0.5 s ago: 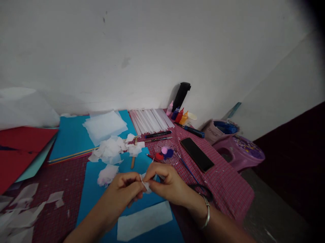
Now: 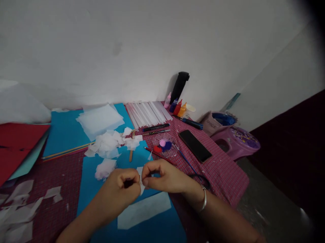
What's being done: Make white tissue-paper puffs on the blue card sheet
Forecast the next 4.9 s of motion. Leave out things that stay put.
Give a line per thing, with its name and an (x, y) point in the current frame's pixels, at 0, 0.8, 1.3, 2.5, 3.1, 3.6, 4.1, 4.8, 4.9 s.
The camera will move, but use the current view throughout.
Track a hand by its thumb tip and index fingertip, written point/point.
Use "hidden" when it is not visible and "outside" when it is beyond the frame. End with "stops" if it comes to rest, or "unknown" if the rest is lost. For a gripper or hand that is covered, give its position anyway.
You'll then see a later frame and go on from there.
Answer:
folded white tissue strip: (141, 182) (142, 184) (142, 175) (141, 171) (143, 173) (142, 170) (143, 171) stops
left hand: (136, 187)/(134, 193) (138, 186)/(135, 193) (141, 180)/(141, 188) (136, 172)/(137, 181) (139, 179)/(138, 188) (143, 170)/(142, 179) (140, 172)/(139, 182) (142, 173)/(138, 184) (141, 170)/(137, 182)
right hand: (144, 184)/(144, 186) (141, 183)/(143, 182) (145, 176)/(144, 179) (145, 171)/(148, 173) (145, 174)/(146, 175) (146, 173)/(146, 175) (150, 168)/(149, 169) (144, 170)/(145, 172) (144, 168)/(145, 171)

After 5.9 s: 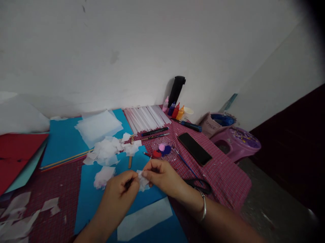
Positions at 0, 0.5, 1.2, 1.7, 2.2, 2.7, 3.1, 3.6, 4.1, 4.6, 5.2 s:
folded white tissue strip: (143, 180) (142, 179) (141, 179) (142, 180) (141, 178) (141, 178) (141, 176) (141, 172) (141, 169) (140, 173) (138, 178)
left hand: (138, 180)/(136, 191) (139, 180)/(138, 190) (138, 179)/(141, 178) (137, 180)/(138, 187) (136, 175)/(136, 181) (138, 171)/(140, 185) (144, 174)/(143, 187) (137, 169)/(135, 185) (132, 168)/(127, 188) (131, 170)/(120, 175) (137, 185)/(139, 173)
right hand: (141, 174)/(145, 176) (141, 177)/(144, 178) (144, 179)/(145, 181) (144, 179)/(146, 180) (145, 169)/(148, 171) (143, 171)/(148, 173) (142, 174)/(146, 175) (146, 165)/(149, 167) (152, 158)/(155, 159) (152, 172)/(152, 169) (143, 174)/(145, 178)

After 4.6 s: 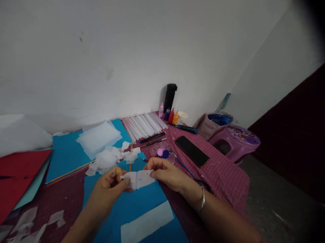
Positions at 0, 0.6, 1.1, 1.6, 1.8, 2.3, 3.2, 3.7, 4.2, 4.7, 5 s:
folded white tissue strip: (138, 179) (137, 183) (139, 179) (141, 178) (141, 179) (132, 183) (146, 198) (141, 195) (136, 185) (137, 183) (141, 178)
left hand: (130, 177)/(120, 182) (137, 190)/(138, 179) (137, 182)/(133, 192) (133, 188)/(133, 199) (135, 189)/(135, 199) (125, 178)/(120, 187) (138, 189)/(134, 197) (130, 196)/(131, 205) (132, 180)/(128, 193) (133, 182)/(131, 189) (137, 186)/(137, 193)
right hand: (149, 176)/(149, 173) (141, 179)/(144, 183) (144, 184)/(145, 188) unknown

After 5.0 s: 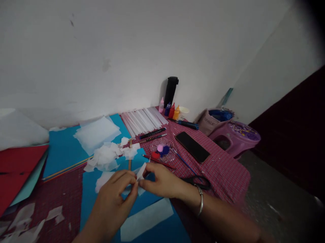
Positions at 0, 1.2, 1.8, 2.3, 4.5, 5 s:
folded white tissue strip: (140, 175) (136, 182) (134, 185) (127, 178) (71, 216) (82, 186)
black-handled scissors: (196, 181) (196, 181) (196, 181) hidden (181, 183) (164, 177)
left hand: (136, 184)/(136, 190) (140, 187)/(134, 192) (130, 190)/(124, 198) unknown
right hand: (139, 183)/(138, 180) (141, 185)/(146, 188) (143, 181)/(149, 184) (150, 164)/(152, 166) (206, 198)/(188, 182) unknown

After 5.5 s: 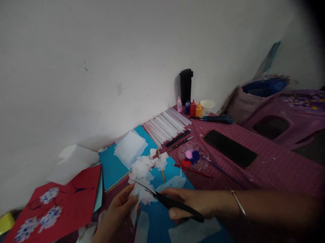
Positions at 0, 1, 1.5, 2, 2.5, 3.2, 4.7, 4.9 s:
folded white tissue strip: (136, 196) (128, 171) (128, 167) (130, 170) (130, 169) (137, 173) (135, 163) (134, 174)
black-handled scissors: (165, 200) (157, 176) (156, 178) (155, 174) (156, 172) (158, 176) (168, 182) (160, 184)
left hand: (140, 196)/(141, 184) (130, 167)/(129, 168) (130, 165)/(129, 169) (131, 167)/(129, 168) (132, 164)/(131, 163) (139, 171)/(138, 171) (137, 165)/(135, 165) (137, 171)/(137, 167)
right hand: (171, 219)/(158, 203) (161, 178)/(158, 184) (162, 182)/(160, 189) (161, 175)/(156, 183) (162, 172)/(157, 184) (163, 180)/(159, 185) (176, 188)/(169, 195) (155, 196)/(156, 194)

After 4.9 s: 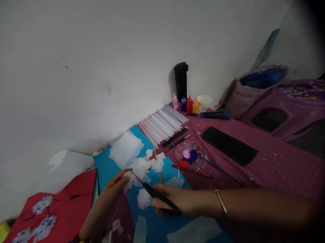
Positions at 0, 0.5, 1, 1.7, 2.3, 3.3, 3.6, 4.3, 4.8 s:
folded white tissue strip: (129, 180) (130, 181) (129, 173) (124, 168) (129, 168) hidden hidden hidden hidden
black-handled scissors: (153, 193) (151, 195) (147, 182) (147, 181) (148, 175) (160, 193) (160, 207) (153, 209) (152, 201)
thin white tissue strip: (141, 229) (141, 229) (141, 229) (141, 229) (141, 229) (140, 241) outside (113, 207) (125, 186)
left hand: (132, 176)/(132, 172) (132, 177)/(134, 183) (132, 169)/(133, 173) (128, 166)/(125, 171) (133, 167)/(132, 172) outside/(136, 240) outside (109, 208)/(111, 207) (123, 182)/(120, 169)
right hand: (150, 205)/(152, 200) (145, 206)/(147, 200) (147, 185)/(150, 191) (150, 186)/(151, 189) (153, 174)/(149, 184) (167, 200)/(162, 201) (168, 218)/(161, 211) (164, 225)/(151, 208) (160, 216)/(156, 208)

